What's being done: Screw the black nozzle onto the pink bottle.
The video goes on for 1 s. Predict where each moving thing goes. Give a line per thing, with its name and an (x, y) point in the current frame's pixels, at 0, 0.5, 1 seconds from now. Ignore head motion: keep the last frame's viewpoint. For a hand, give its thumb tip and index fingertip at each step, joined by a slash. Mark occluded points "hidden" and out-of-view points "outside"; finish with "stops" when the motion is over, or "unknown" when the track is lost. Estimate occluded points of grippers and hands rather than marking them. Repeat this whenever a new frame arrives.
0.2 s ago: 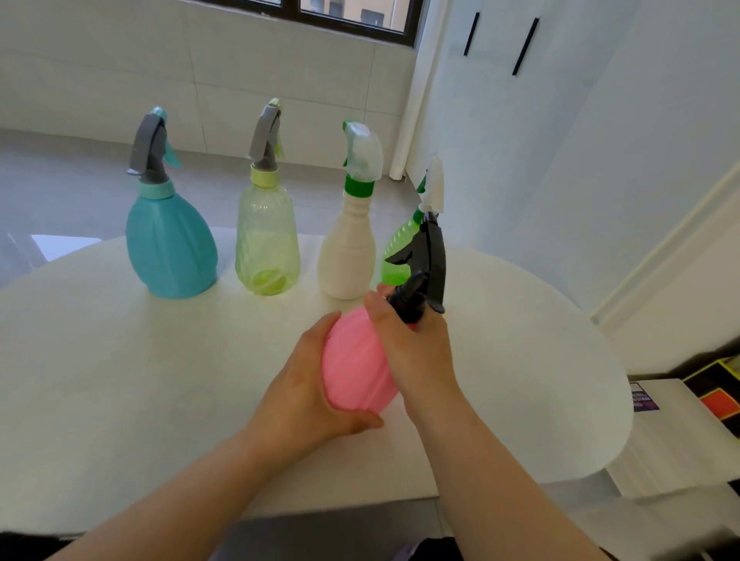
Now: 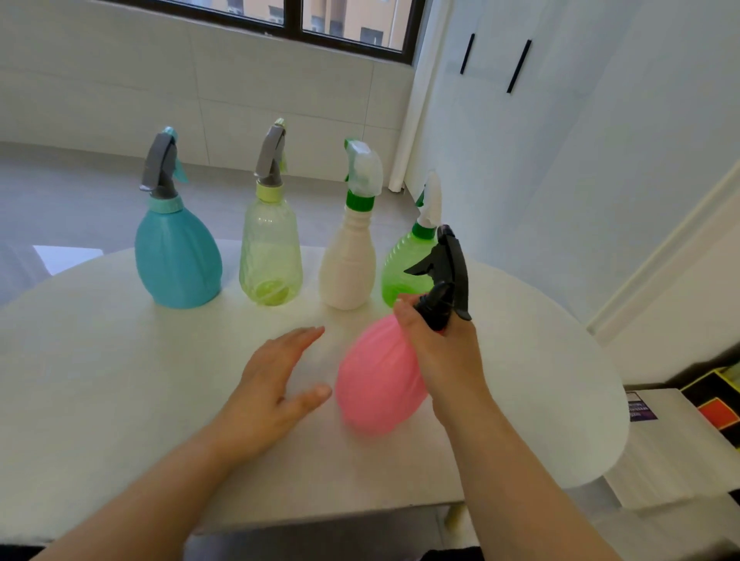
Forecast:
pink spray bottle with black nozzle: (391, 361) (495, 288) (477, 273)
left hand: (331, 392)/(327, 323) (317, 368)/(302, 328) (318, 353)/(300, 315)
right hand: (395, 300)/(400, 297) (500, 242)/(515, 241) (473, 233)/(484, 229)

